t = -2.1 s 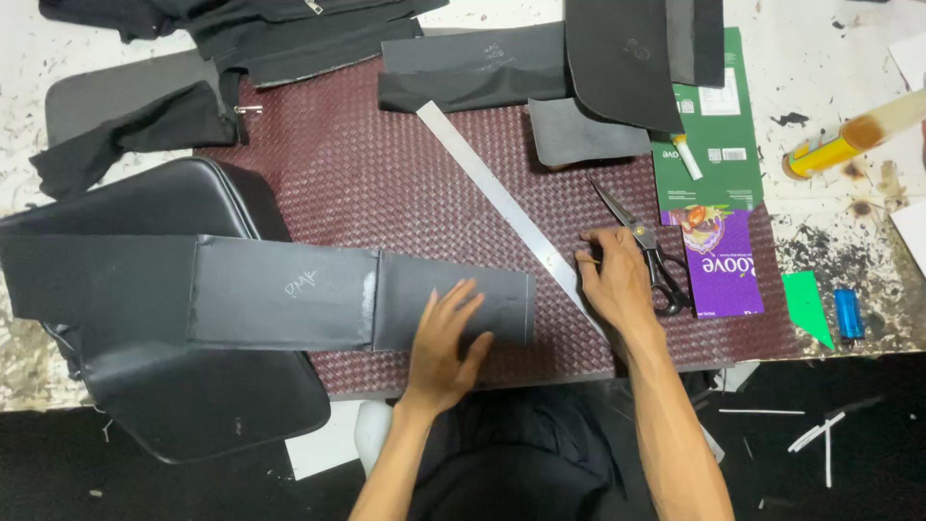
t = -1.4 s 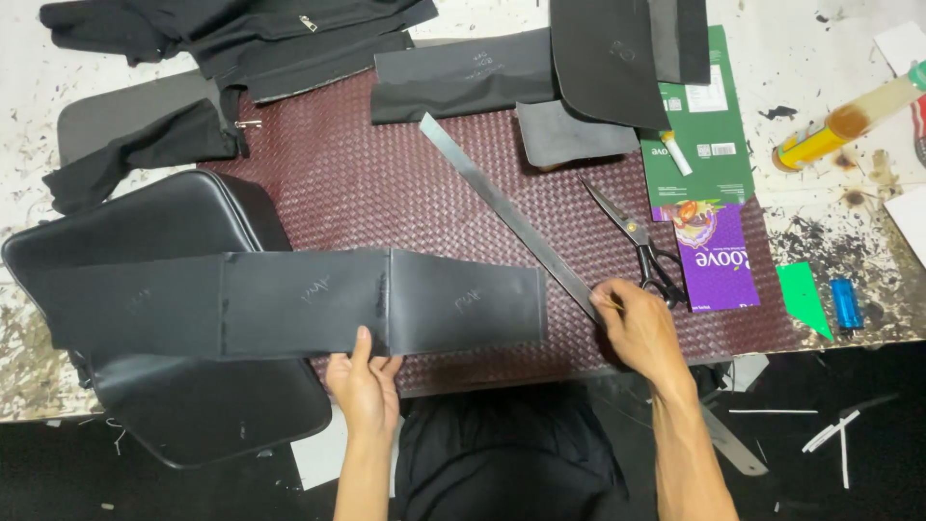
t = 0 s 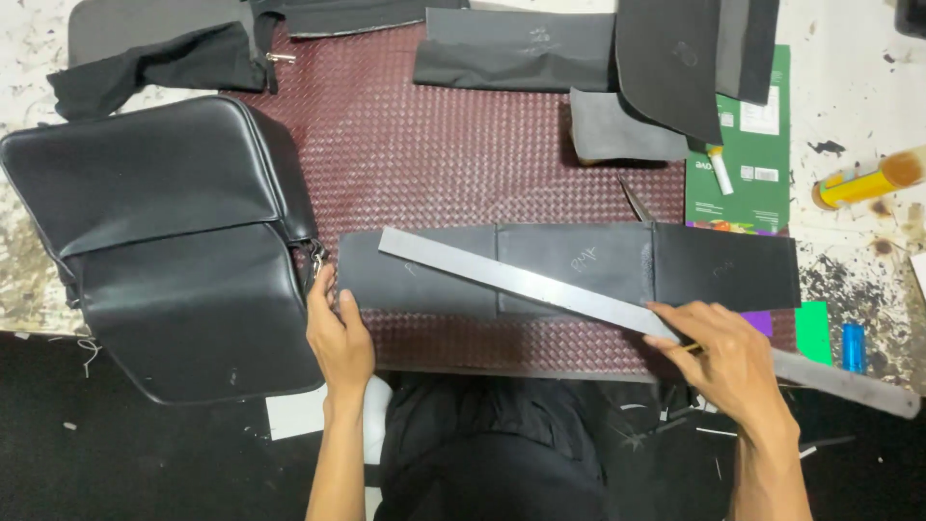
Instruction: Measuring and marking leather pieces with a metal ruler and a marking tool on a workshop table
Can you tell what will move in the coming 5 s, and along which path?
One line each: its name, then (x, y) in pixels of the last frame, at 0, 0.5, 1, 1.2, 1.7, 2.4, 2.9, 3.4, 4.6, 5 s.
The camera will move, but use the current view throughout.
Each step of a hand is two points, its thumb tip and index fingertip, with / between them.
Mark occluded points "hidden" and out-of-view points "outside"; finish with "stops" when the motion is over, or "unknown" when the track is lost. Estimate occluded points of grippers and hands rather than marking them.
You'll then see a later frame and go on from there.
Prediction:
long metal ruler: (637, 318) (588, 265) (566, 246) (564, 243) (566, 242) (564, 240) (567, 240) (570, 239) stops
thin marking pen: (692, 347) (635, 275) (619, 252) (615, 254) (587, 265) (582, 259) stops
left hand: (341, 295)/(327, 268) (377, 291)/(349, 266) (372, 276)/(356, 253) (373, 276)/(356, 253) (379, 273)/(362, 251) (378, 272)/(358, 250) (376, 270)/(358, 249) (377, 269)/(366, 249) stops
right hand: (650, 342)/(649, 304) (607, 279)/(602, 257) (592, 266)/(585, 237) (588, 264)/(584, 236) (559, 260)/(554, 239) stops

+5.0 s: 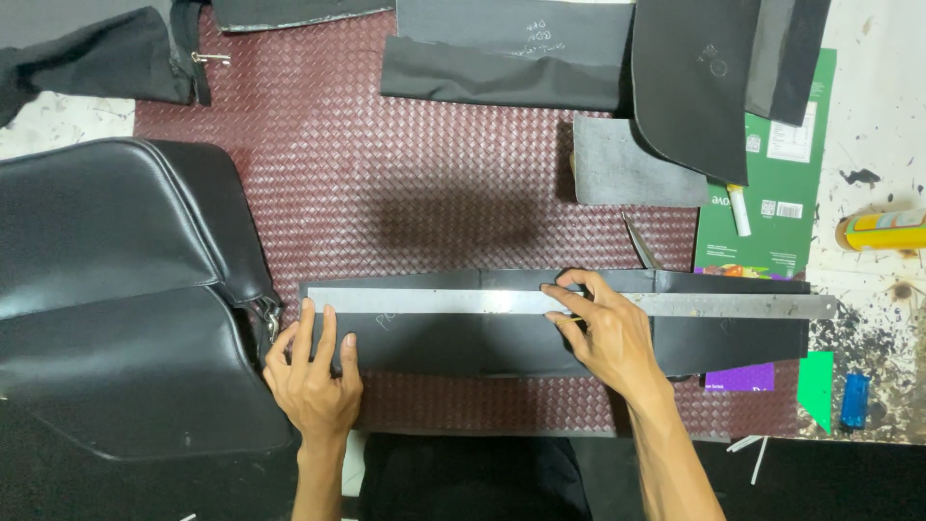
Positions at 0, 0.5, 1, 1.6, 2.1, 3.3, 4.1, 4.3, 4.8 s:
long metal ruler: (570, 302) (569, 303) (567, 302) (541, 318) (526, 322) (525, 322) (543, 327) (542, 362) (549, 382)
thin marking pen: (574, 317) (575, 317) (574, 315) (469, 267) (290, 262) (284, 272) (567, 316) (565, 352) (565, 376)
left hand: (347, 335)/(331, 309) (346, 334)/(332, 309) (352, 336)/(329, 305) (350, 342)/(330, 314) (348, 341)/(329, 313) (346, 341)/(329, 315) (352, 348)/(329, 318) (361, 382)/(331, 351) (367, 407)/(339, 380)
right hand: (551, 315)/(546, 290) (551, 314)/(545, 289) (550, 314)/(544, 288) (473, 274)/(458, 260) (275, 291)/(275, 288) (267, 298)/(284, 300) (563, 331)/(555, 309) (562, 370)/(552, 345) (561, 389)/(551, 368)

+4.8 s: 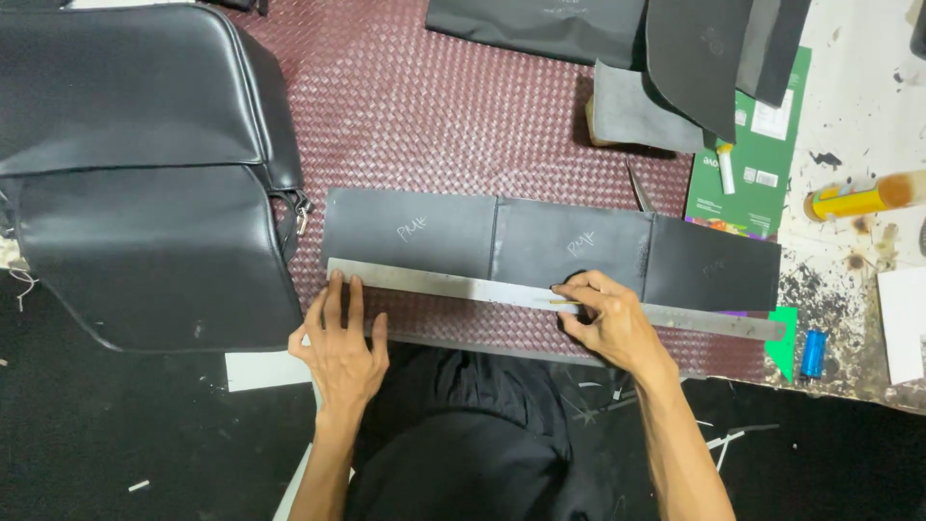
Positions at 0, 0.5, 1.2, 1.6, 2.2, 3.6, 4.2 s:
thin marking pen: (566, 301) (568, 302) (568, 301) (566, 299) (566, 299) (568, 298) (452, 228)
right hand: (560, 314)/(553, 293) (565, 314)/(557, 293) (564, 313)/(555, 290) (564, 313)/(553, 290) (563, 314)/(553, 290) (563, 316)/(552, 292) (425, 229)/(405, 242)

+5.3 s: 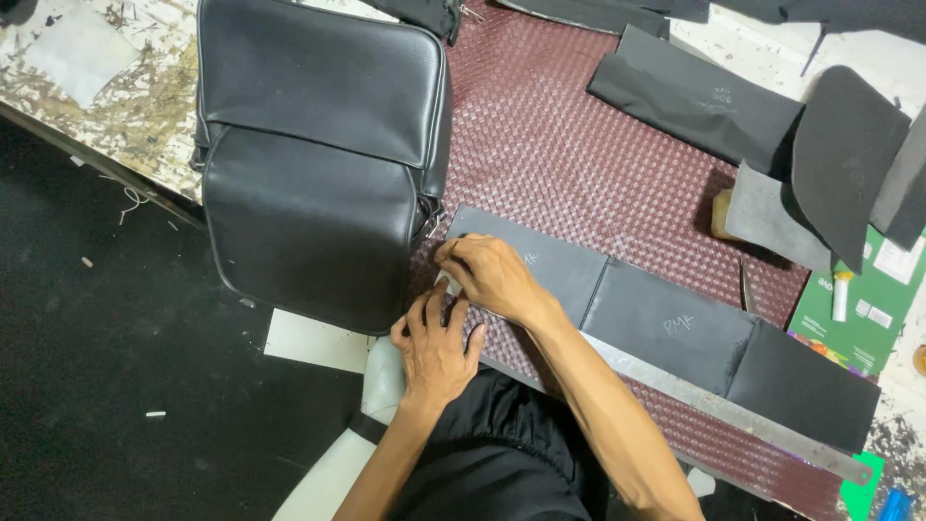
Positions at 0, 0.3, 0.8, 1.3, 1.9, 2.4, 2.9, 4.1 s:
long metal ruler: (639, 370) (640, 371) (631, 365) (639, 382) (716, 397) (835, 435) (794, 397) (631, 359)
three-panel black leather strip: (658, 323) (658, 323) (658, 323) (658, 323) (669, 327) (707, 297) (571, 265) (488, 355)
thin marking pen: (460, 249) (461, 249) (604, 299) (655, 389) (736, 436) hidden hidden (641, 352)
left hand: (482, 324)/(465, 301) (483, 324)/(465, 300) (480, 326)/(465, 294) (470, 337)/(446, 306) (535, 334)/(520, 310) (591, 274)/(563, 291) (417, 270)/(420, 188) (582, 330)/(599, 285)
right hand: (443, 264)/(440, 263) (442, 266)/(441, 266) (615, 314)/(594, 310) (645, 391)/(654, 392) (714, 426)/(733, 458) (825, 509)/(810, 505) (785, 502)/(774, 491) (615, 370)/(641, 349)

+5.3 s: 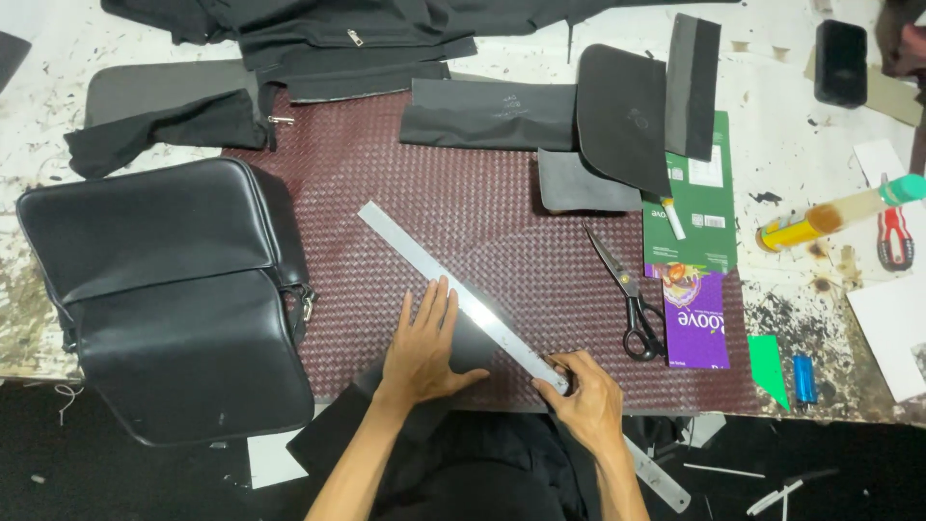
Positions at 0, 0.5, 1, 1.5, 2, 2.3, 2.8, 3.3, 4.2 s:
long metal ruler: (524, 356) (525, 357) (520, 352) (521, 339) (518, 335) (515, 326) (511, 318) (502, 289) (503, 284)
three-panel black leather strip: (383, 391) (382, 391) (385, 385) (382, 383) (405, 398) (407, 397) (408, 396) (392, 383) (393, 371)
left hand: (489, 375)/(454, 290) (491, 373)/(455, 293) (489, 373)/(453, 296) (486, 359)/(459, 274) (451, 312)/(414, 306) (451, 302)/(419, 300) (443, 295)/(421, 306) (425, 244)/(411, 233) (421, 248)/(425, 230)
right hand: (537, 383)/(549, 364) (538, 383)/(550, 368) (541, 384)/(548, 363) (530, 366)/(543, 347) (527, 362)/(539, 341) (529, 354)/(539, 333) (531, 350)/(541, 328) (515, 318)/(528, 295) (622, 298)/(605, 286)

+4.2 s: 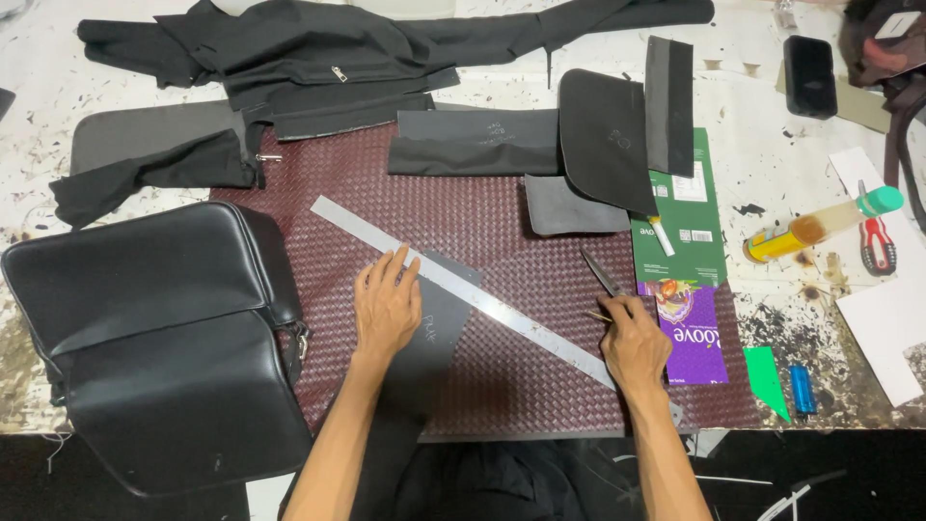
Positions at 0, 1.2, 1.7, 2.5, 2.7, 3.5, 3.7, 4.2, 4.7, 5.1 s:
long metal ruler: (499, 311) (496, 300) (497, 303) (478, 295) (473, 292) (458, 279) (456, 278) stops
thin marking pen: (598, 317) (570, 333) (616, 320) (604, 363) (594, 357) (586, 347) stops
left hand: (415, 280)/(418, 261) (445, 297)/(412, 257) (440, 290)/(417, 253) (418, 272)/(390, 240) (419, 275)/(404, 247) (419, 275)/(407, 247) (420, 279)/(417, 251) stops
right hand: (618, 318)/(600, 306) (561, 346)/(561, 326) (629, 330)/(612, 312) (590, 367)/(597, 344) (581, 359)/(590, 338) (575, 343)/(588, 327) stops

